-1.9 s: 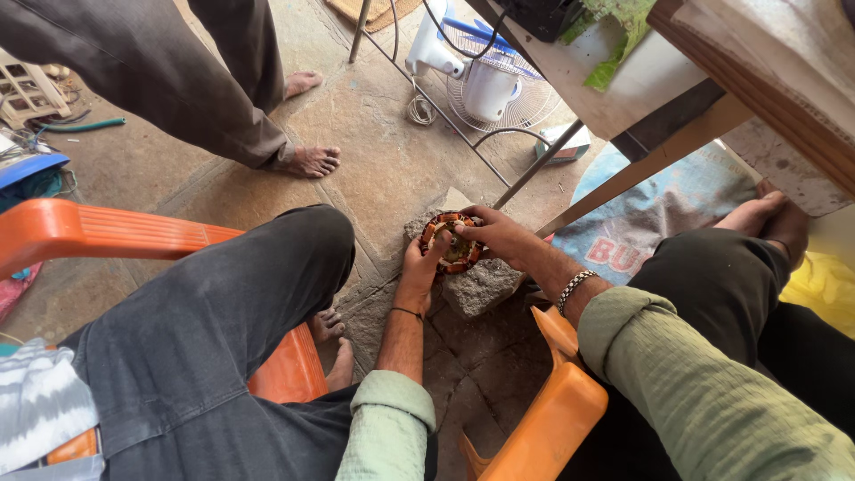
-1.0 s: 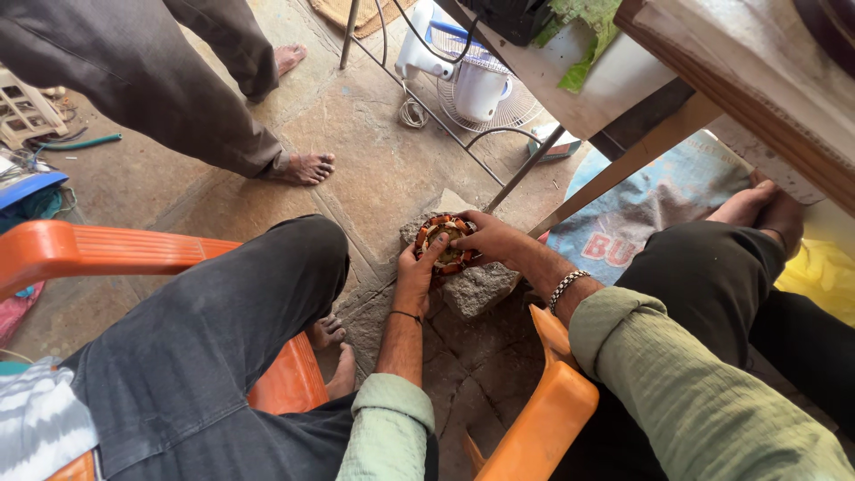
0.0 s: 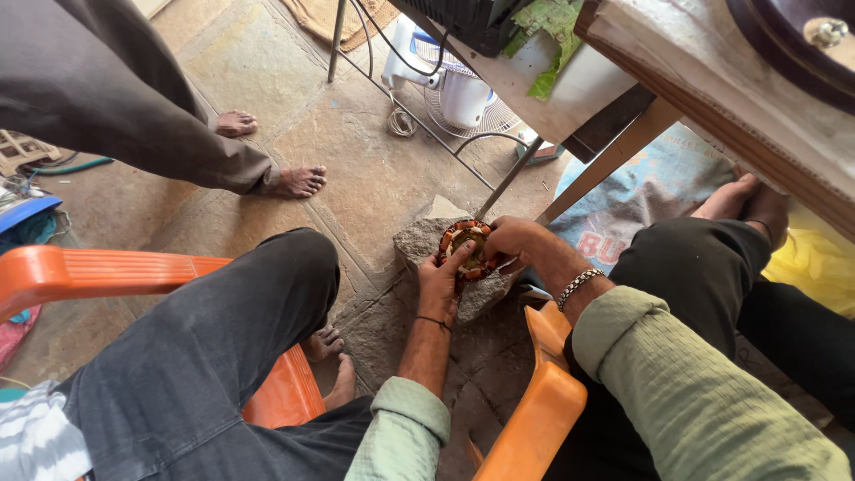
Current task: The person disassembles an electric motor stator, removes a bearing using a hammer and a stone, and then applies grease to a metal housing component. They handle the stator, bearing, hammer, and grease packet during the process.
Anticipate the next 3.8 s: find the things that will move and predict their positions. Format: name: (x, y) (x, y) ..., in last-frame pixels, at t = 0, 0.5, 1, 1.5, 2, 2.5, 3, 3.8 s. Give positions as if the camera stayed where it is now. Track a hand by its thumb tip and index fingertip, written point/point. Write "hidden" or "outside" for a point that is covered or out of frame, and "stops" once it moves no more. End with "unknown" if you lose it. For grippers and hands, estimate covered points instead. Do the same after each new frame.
copper-wound motor stator with shaft: (468, 250) (463, 255) (465, 256) (464, 261) (463, 269) (469, 284) stops
left hand: (467, 245)/(454, 246) (462, 256)/(457, 262) (467, 258)/(457, 259) (472, 267)/(460, 270) (506, 287)/(447, 272) (528, 314)/(514, 319) (533, 302)/(520, 306) (536, 313)/(510, 303)
right hand: (473, 258)/(471, 245) (470, 274)/(469, 271) (468, 280)/(473, 275) (494, 276)/(521, 223) outside outside outside outside

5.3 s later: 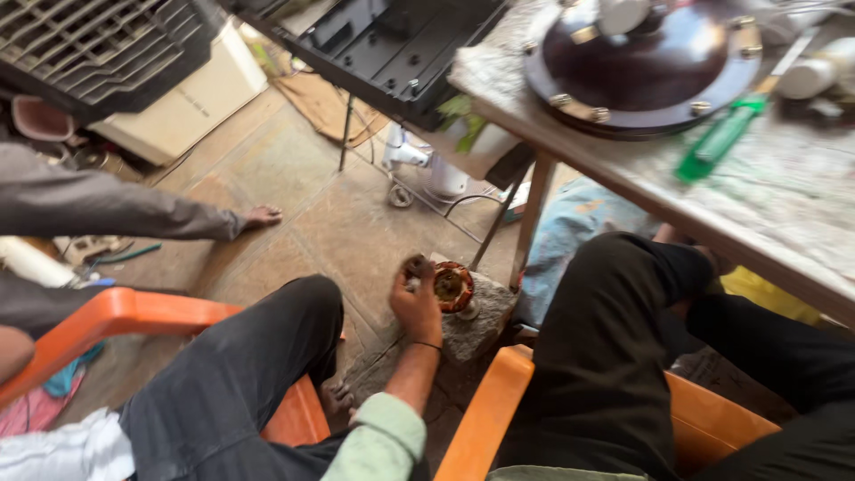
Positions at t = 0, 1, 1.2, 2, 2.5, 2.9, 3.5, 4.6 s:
round steel bearing: (415, 271) (421, 250) (421, 243) hidden hidden (425, 235) hidden (425, 240)
left hand: (432, 257)/(416, 254) (438, 252)/(419, 245) (437, 244)/(416, 238) (443, 239)/(423, 233) (442, 237)/(423, 227) (439, 238)/(419, 234) (445, 234)/(412, 227) (439, 238)/(418, 232)
right hand: (766, 211)/(773, 165) (439, 220)/(455, 204) (440, 225)/(450, 211) (446, 224)/(451, 212) (444, 226)/(452, 214) (432, 215)/(442, 207) (448, 224)/(458, 211) (433, 196)/(429, 176)

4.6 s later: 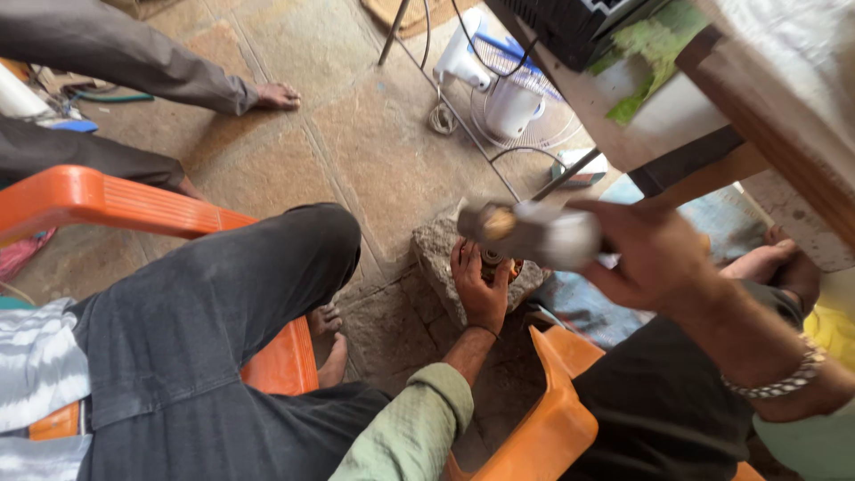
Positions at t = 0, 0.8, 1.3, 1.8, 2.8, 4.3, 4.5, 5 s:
wooden-handled sledge hammer: (548, 235) (527, 247) (521, 243) (526, 238) (518, 235) (513, 230) (530, 188) (522, 186)
round steel bearing: (492, 258) hidden hidden hidden hidden hidden (469, 232) (466, 232)
left hand: (509, 257)/(482, 238) (504, 262)/(480, 236) (500, 254)/(476, 232) (500, 255)/(476, 230) (492, 246)/(469, 223) (484, 245)/(463, 224) (483, 234)/(458, 215) (481, 235)/(454, 214)
right hand: (568, 253)/(570, 213) (530, 271)/(550, 253) (526, 268)/(545, 248) (532, 265)/(552, 247) (517, 260)/(537, 236) (522, 263)/(542, 246) (531, 235)/(546, 209) (526, 228)/(537, 199)

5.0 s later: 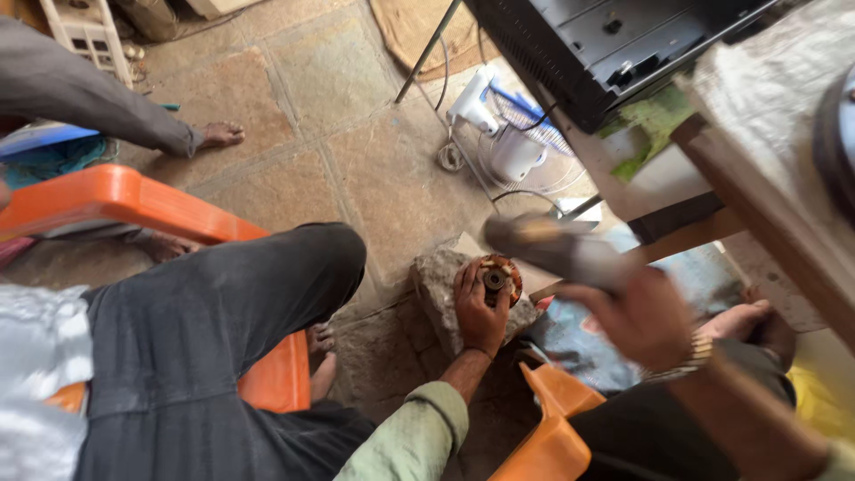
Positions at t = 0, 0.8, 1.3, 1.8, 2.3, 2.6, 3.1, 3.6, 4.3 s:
wooden-handled sledge hammer: (568, 254) (532, 280) (526, 286) (519, 285) (565, 256) (529, 293) (533, 283) (569, 253) (523, 279)
left hand: (507, 283)/(483, 262) (500, 284)/(478, 266) (503, 290)/(490, 269) (498, 288)/(480, 269) (501, 287)/(482, 270) (495, 296)/(474, 269) (506, 293)/(487, 270) (505, 290)/(485, 273) (499, 286)/(480, 270)
right hand: (570, 290)/(578, 265) (540, 299)/(555, 293) (530, 303)/(542, 292) (530, 301)/(544, 287) (570, 288)/(577, 255) (545, 320)/(550, 281) (530, 303)/(552, 294) (558, 286)/(571, 273) (521, 294)/(543, 285)

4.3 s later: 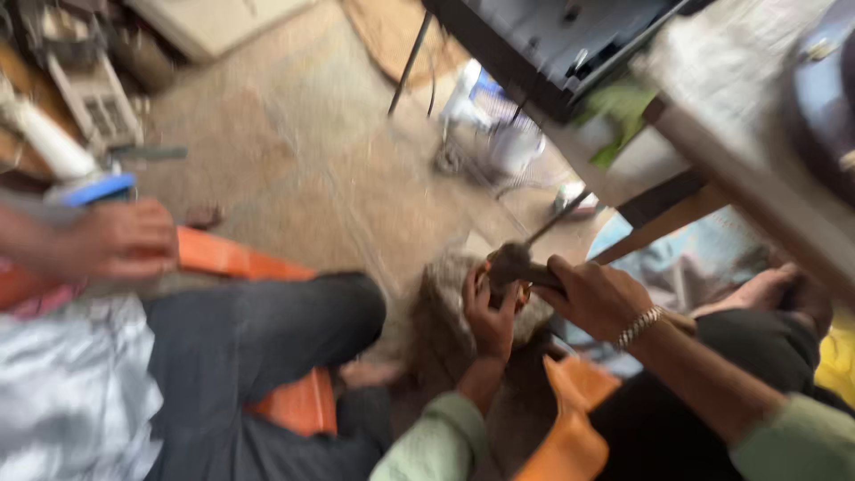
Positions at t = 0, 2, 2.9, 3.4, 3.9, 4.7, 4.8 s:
copper-wound motor stator with shaft: (502, 285) (502, 285) (494, 294) (511, 309) outside hidden hidden
round steel bearing: hidden (464, 295) (453, 281) (444, 293) outside outside outside
left hand: (514, 282)/(492, 268) (482, 286)/(464, 278) (460, 268)/(464, 273) (453, 296)/(459, 273) outside outside outside

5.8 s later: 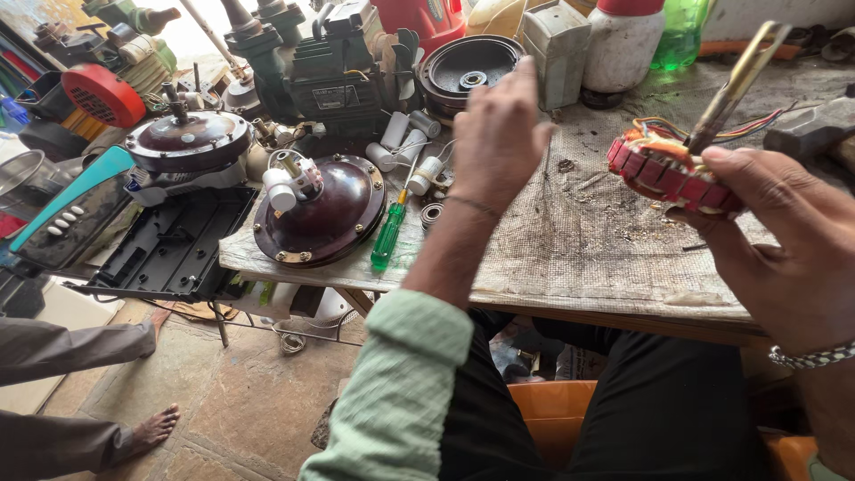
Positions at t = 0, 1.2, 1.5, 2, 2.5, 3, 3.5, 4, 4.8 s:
copper-wound motor stator with shaft: (677, 171) (589, 241) (587, 242) (590, 238) (594, 246) (602, 237) stops
left hand: (546, 125)/(526, 67) (576, 290)/(551, 170) (597, 295)/(521, 192) (586, 240)/(522, 189) (576, 258)/(538, 217) (626, 265)/(620, 226) (630, 278)/(628, 261) (605, 273)/(603, 258) (613, 268)/(609, 226)
right hand: (679, 208)/(702, 150) (638, 220)/(649, 186) (603, 193)/(611, 173) (628, 210)/(615, 169) (633, 233)/(629, 194) (653, 260)/(637, 231) (658, 278)/(644, 252) (626, 280)/(615, 254) (633, 264)/(616, 248)

